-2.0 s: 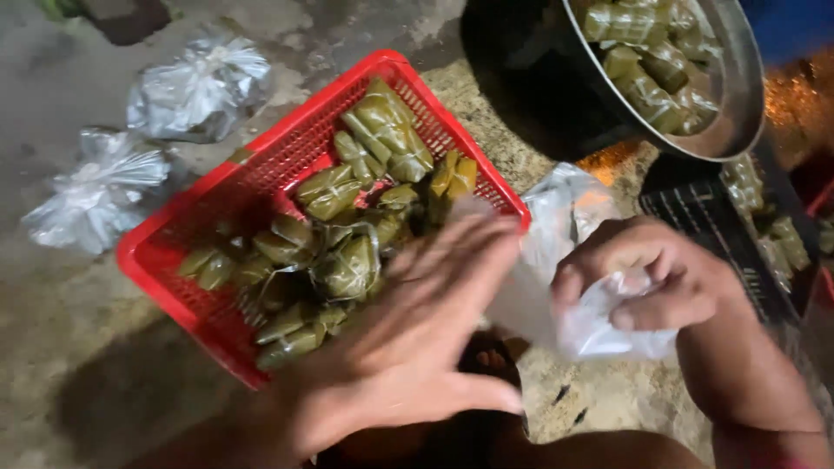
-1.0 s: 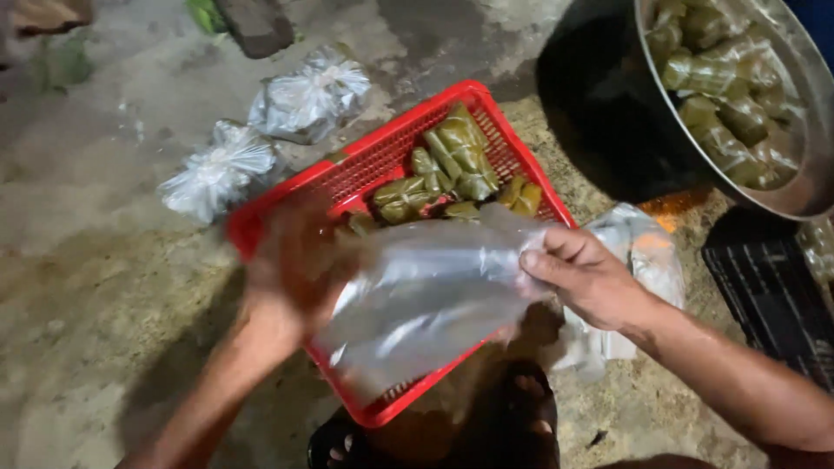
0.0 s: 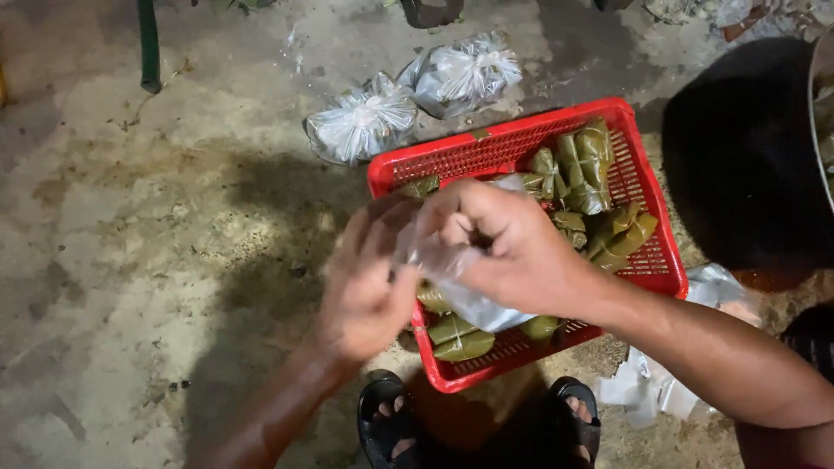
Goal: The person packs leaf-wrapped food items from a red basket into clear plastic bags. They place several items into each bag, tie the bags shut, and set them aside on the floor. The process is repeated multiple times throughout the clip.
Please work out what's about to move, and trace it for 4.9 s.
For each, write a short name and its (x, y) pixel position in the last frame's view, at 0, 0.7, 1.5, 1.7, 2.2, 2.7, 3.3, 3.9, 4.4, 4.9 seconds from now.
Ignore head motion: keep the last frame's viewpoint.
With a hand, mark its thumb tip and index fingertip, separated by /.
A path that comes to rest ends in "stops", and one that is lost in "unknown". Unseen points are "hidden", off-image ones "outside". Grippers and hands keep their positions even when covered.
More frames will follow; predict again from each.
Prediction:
clear plastic bag: (469, 267) (241, 278) (296, 261) (300, 274) (195, 281) (237, 269) (238, 277) (271, 258) (282, 259) (283, 255)
leaf-wrapped parcel: (434, 300) (434, 300) (451, 284) (468, 237) (312, 269) (321, 230) (312, 248) (329, 254) stops
left hand: (407, 291)/(388, 218) (158, 280)/(165, 261) (259, 255)/(274, 265) (284, 263)/(291, 253) (229, 273)/(207, 273) (299, 323)/(294, 319) (241, 300)/(242, 301) (251, 305)/(248, 281) (271, 295)/(262, 278) (268, 288)/(257, 269)
right hand: (453, 226)/(453, 228) (450, 268)/(465, 238) (460, 311)/(474, 264) (473, 250)/(475, 221) (284, 285)/(322, 245) (289, 240)/(350, 218) (305, 280)/(326, 234) (353, 238)/(355, 203) (434, 235)/(423, 199) (417, 275)/(439, 222)

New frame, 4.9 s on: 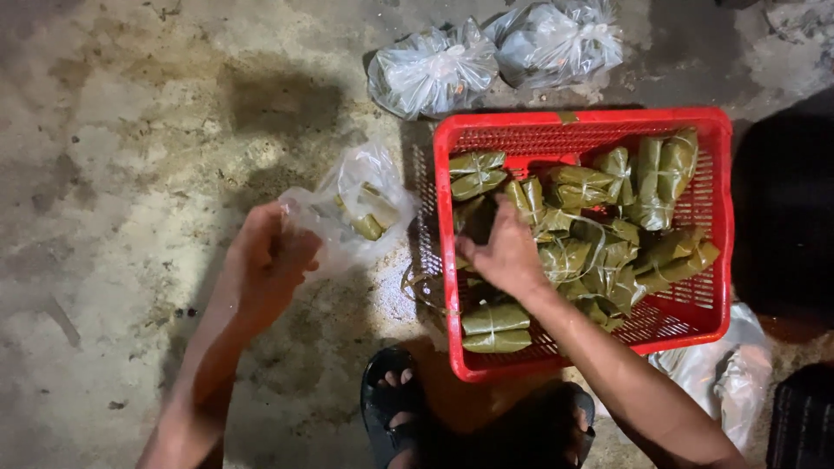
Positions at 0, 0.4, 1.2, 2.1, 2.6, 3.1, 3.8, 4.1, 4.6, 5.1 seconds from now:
clear plastic bag: (349, 211) (346, 211) (296, 202) (345, 214) (336, 227) (431, 217) stops
leaf-wrapped parcel: (472, 224) (471, 230) (345, 234) (317, 225) (322, 234) stops
leaf-wrapped parcel: (581, 186) (581, 186) (581, 186) (581, 186) (581, 186) (581, 178) (600, 217) (586, 226) (596, 214) (588, 221)
left hand: (307, 238)/(295, 214) (314, 236)/(300, 219) (287, 245)/(263, 206) (271, 248)/(244, 210) (264, 263)/(207, 225) (436, 266)/(412, 199) (588, 182)/(595, 198) (568, 196)/(595, 219) (573, 180)/(595, 200) (576, 193)/(584, 202)
right hand: (457, 253)/(492, 201) (457, 267)/(487, 213) (358, 236)/(390, 175) (351, 256)/(322, 232) (587, 203)/(586, 160) (583, 198)/(574, 148) (662, 240)/(662, 211) (627, 256)/(633, 230) (621, 261)/(624, 255) (620, 257)/(614, 247)

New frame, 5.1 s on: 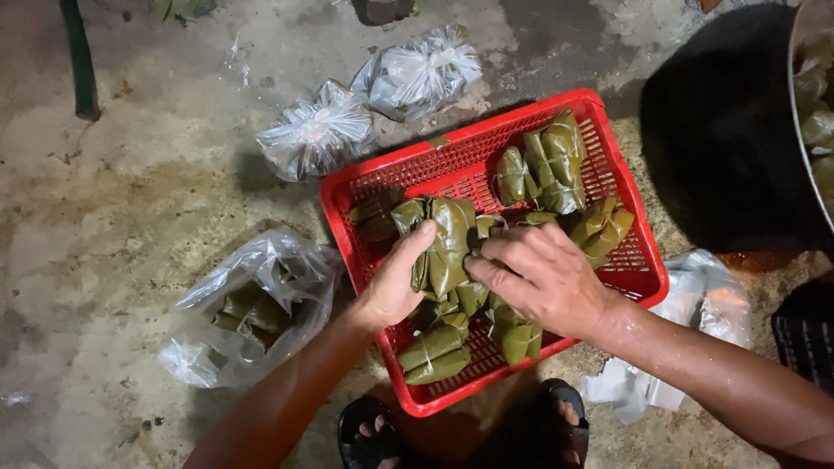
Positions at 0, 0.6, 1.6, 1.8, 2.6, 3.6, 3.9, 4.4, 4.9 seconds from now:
leaf-wrapped parcel: (447, 245) (460, 251) (459, 233) (449, 233) (413, 201) (523, 228) (515, 215) (551, 220) (618, 197)
leaf-wrapped parcel: (409, 215) (409, 215) hidden hidden hidden hidden (457, 222) (421, 199) (432, 222)
left hand: (434, 221)/(459, 221) (436, 228)/(450, 230) (480, 267)/(431, 186) (463, 251)/(443, 201) (380, 177)/(407, 163) (480, 231)/(472, 217) (508, 246)/(457, 186) (462, 212)/(420, 163) (455, 297)/(448, 244)
right hand: (487, 270)/(474, 264) (507, 256)/(511, 253) (485, 255)/(482, 263) (490, 255)/(486, 266) (501, 311)/(494, 302) (520, 241)/(522, 218) (496, 255)/(498, 185) (551, 261)/(555, 188) (638, 205)/(609, 177)

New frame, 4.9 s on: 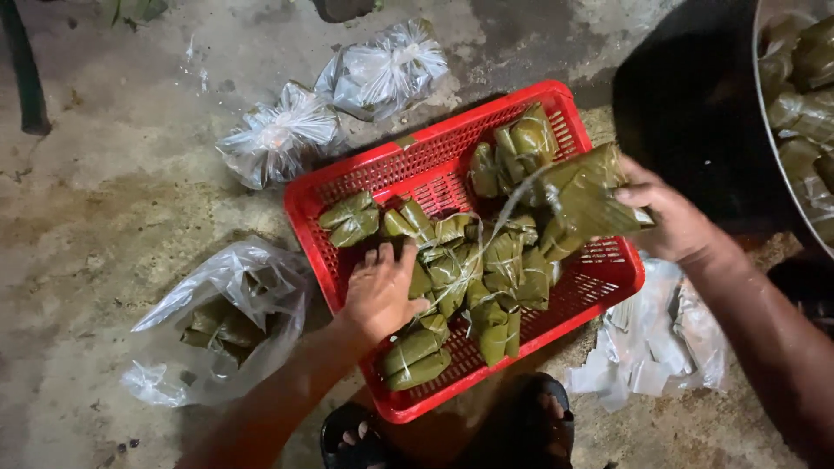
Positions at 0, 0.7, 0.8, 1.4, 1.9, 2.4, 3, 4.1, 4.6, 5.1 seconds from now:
clear plastic bag: (222, 323) (222, 323) (222, 323) (191, 318) (199, 307) (231, 301) (224, 312) (209, 319) (218, 316) (243, 299)
leaf-wrapped parcel: (589, 195) (544, 183) (485, 210) (130, 341) (182, 315) (198, 321) (198, 321) hidden hidden hidden
left hand: (435, 301)/(425, 248) (167, 327)/(81, 293) (166, 345)/(78, 325) (125, 377)/(74, 334) (128, 368)/(80, 324) (127, 375)/(76, 325) (132, 392)/(88, 337) (195, 344)/(186, 355) (163, 347)/(147, 336) (226, 326)/(199, 283)
right hand: (612, 200)/(583, 172) (558, 205)/(546, 177) (509, 204)/(510, 184) (225, 321)/(183, 276) (245, 314)/(221, 276) (289, 296)/(266, 265) (267, 276)/(268, 272) (192, 367)/(154, 280) (219, 308)/(225, 328) (229, 340)/(216, 352)

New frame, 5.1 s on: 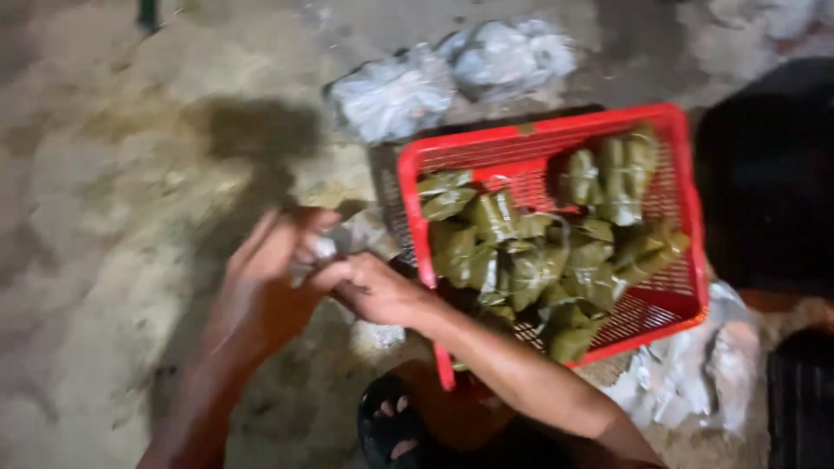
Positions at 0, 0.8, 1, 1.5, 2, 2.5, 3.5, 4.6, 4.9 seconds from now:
clear plastic bag: (349, 248) (366, 239) (370, 232) (360, 239) (356, 246) (348, 243) (356, 230) stops
left hand: (344, 270)/(332, 220) (315, 271)/(296, 235) (323, 262)/(309, 226) (288, 245)/(292, 243) (282, 220)/(280, 216) (298, 210)/(296, 187) (316, 252)/(316, 249) (323, 270)/(316, 259) (323, 260)/(328, 257)
right hand: (324, 286)/(312, 294) (333, 281)/(314, 273) (338, 269)/(345, 269) (345, 274)/(341, 271) (348, 292)/(340, 291) (343, 248)/(353, 271) (356, 226)/(360, 242) (364, 251)/(361, 244) (358, 243)/(342, 245)

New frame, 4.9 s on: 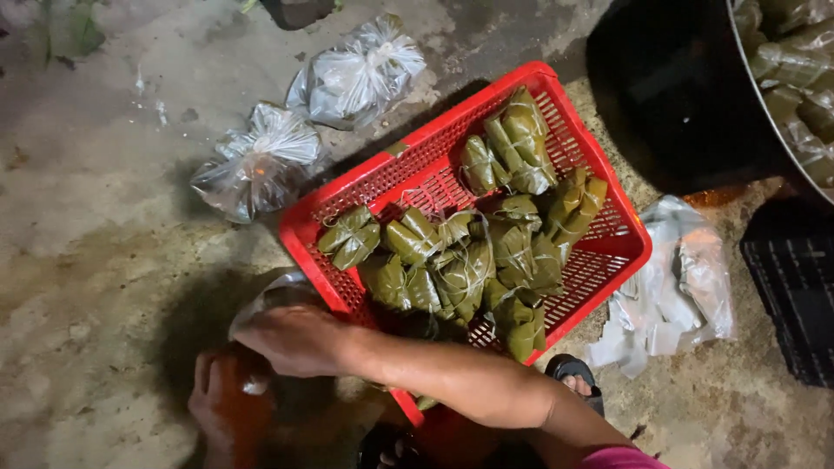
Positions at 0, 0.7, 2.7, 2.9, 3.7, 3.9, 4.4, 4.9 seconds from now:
clear plastic bag: (267, 319) (267, 337) (170, 223) stops
clear plastic bag: hidden hidden (676, 262) (676, 262) (674, 269) (678, 288) (754, 292) (532, 283)
right hand: (268, 340)/(252, 349) (288, 321)/(271, 325) (666, 265)/(675, 268) (664, 259)/(672, 275) (673, 271)/(684, 281) (712, 268)/(731, 281) (793, 270)/(794, 254) (581, 245)/(581, 216)

